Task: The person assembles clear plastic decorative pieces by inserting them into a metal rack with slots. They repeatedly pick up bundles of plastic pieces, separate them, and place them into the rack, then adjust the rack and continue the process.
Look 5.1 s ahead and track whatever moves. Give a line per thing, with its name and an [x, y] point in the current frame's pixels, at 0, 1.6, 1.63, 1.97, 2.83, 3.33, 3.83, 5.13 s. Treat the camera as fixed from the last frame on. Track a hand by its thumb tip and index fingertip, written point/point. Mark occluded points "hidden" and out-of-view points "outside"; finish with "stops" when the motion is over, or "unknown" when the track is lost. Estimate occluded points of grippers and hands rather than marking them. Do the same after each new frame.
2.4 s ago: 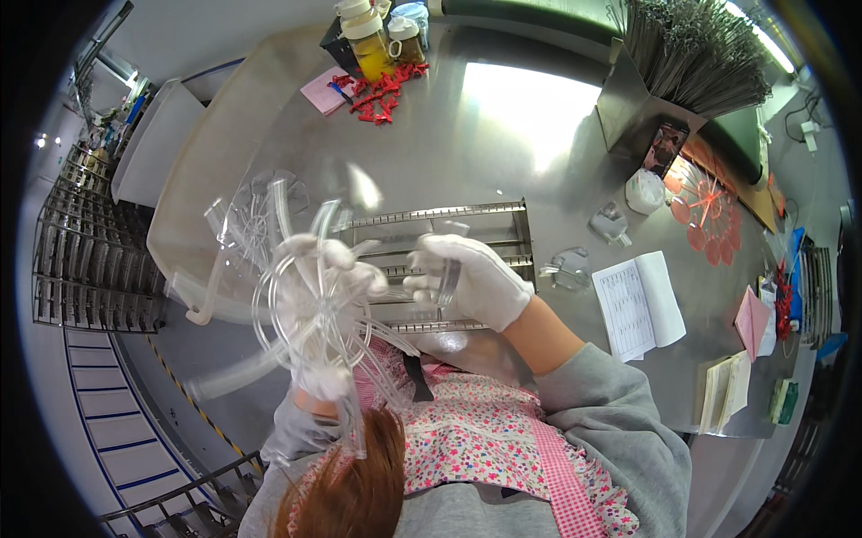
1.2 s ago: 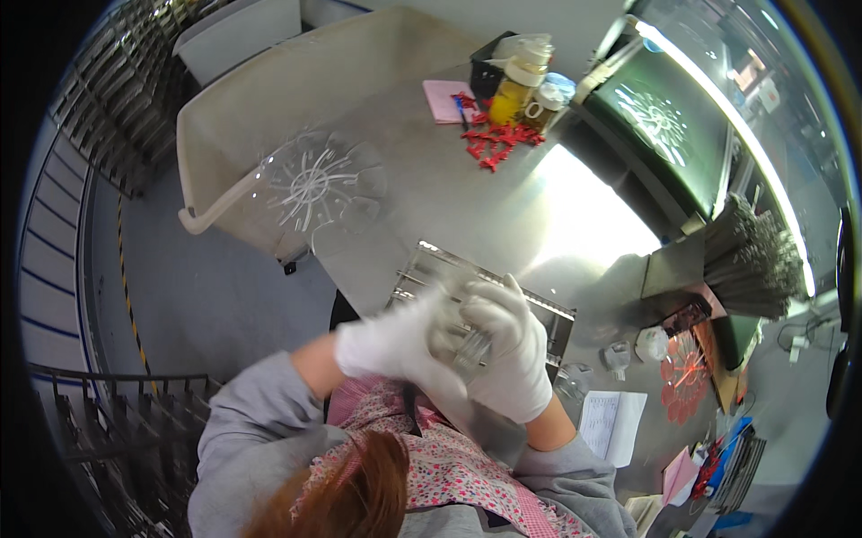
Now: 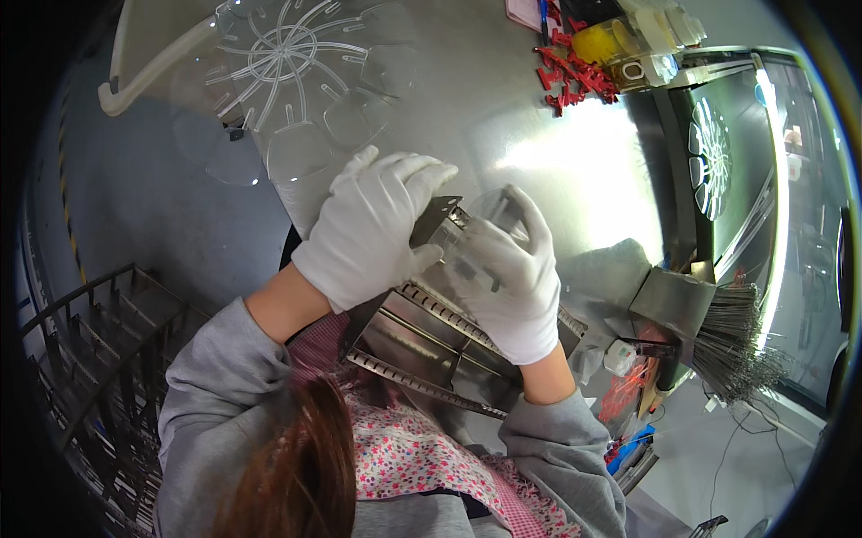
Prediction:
stack of clear plastic petals: [482, 242] [479, 257] [479, 256] [506, 242] stops
stack of clear plastic petals: hidden hidden hidden hidden [522, 427] [521, 431] [587, 321] [585, 341]
left hand: [437, 239]/[447, 166] [400, 305]/[378, 201] [399, 304]/[375, 206] [389, 304]/[382, 246] [507, 441]/[524, 401] [506, 421]/[546, 393] [489, 324]/[534, 283] [514, 335]/[576, 302]
right hand: [460, 265]/[469, 241] [476, 280]/[511, 254] [474, 280]/[512, 249] [489, 293]/[518, 256] [510, 433]/[538, 409] [514, 473]/[524, 368] [537, 332]/[592, 312] [549, 347]/[570, 332]

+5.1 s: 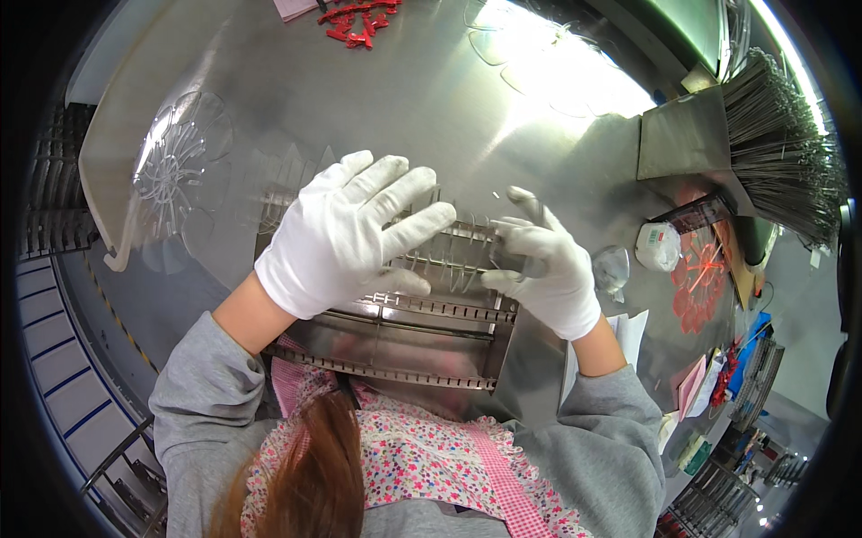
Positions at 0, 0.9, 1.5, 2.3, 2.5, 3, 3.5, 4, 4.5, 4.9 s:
slotted metal rack: [384, 296] [384, 296] [384, 296] [384, 296] [384, 296] [384, 296] [384, 296] [365, 268] [406, 270] [402, 266]
stack of clear plastic petals: [509, 249] [406, 198] stops
stack of clear plastic petals: [612, 269] [602, 265] [575, 245] [562, 253] [573, 251] [714, 285] [280, 300] [315, 294] [321, 281] [326, 271]
left hand: [411, 282]/[450, 206] [490, 294]/[544, 236] [488, 279]/[523, 215] [523, 281]/[566, 200] [530, 280]/[571, 209] [359, 239]/[364, 167] [247, 293]/[219, 263] [286, 322]/[267, 263] [348, 367]/[333, 286] [339, 323]/[332, 240]
right hand: [483, 278]/[489, 246] [589, 287]/[604, 244] [546, 265]/[579, 220] [536, 279]/[546, 240] [541, 278]/[571, 227] [726, 316]/[748, 252] [291, 311]/[302, 300] [343, 310]/[326, 283] [371, 343]/[369, 308] [415, 369]/[433, 352]

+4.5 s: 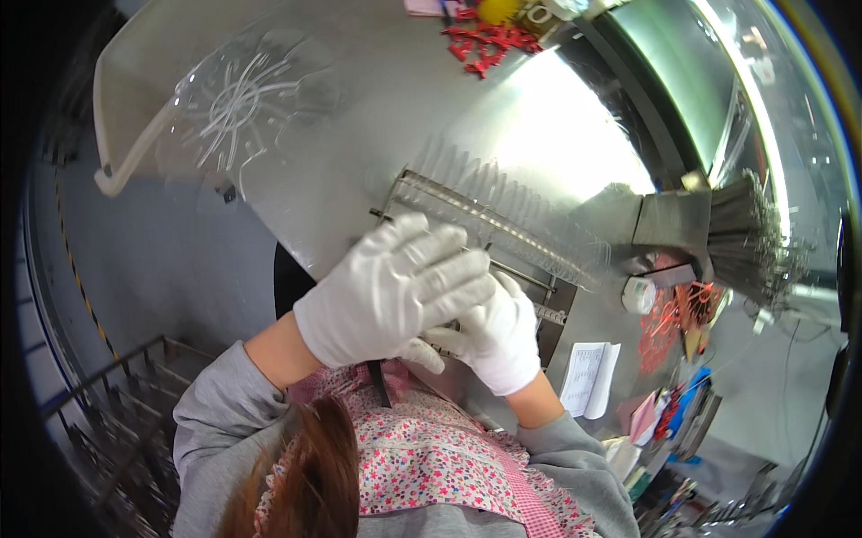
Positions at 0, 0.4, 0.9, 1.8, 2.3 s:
stack of clear plastic petals: [426, 266] [435, 258] [446, 247] stops
left hand: [441, 348]/[468, 271] [443, 307]/[480, 233] [475, 236]/[492, 168] [350, 191]/[342, 152] [348, 141]/[348, 134]
right hand: [439, 333]/[450, 300] [466, 362]/[489, 347] [462, 351]/[477, 346] [775, 208]/[777, 222] [511, 375]/[524, 333]

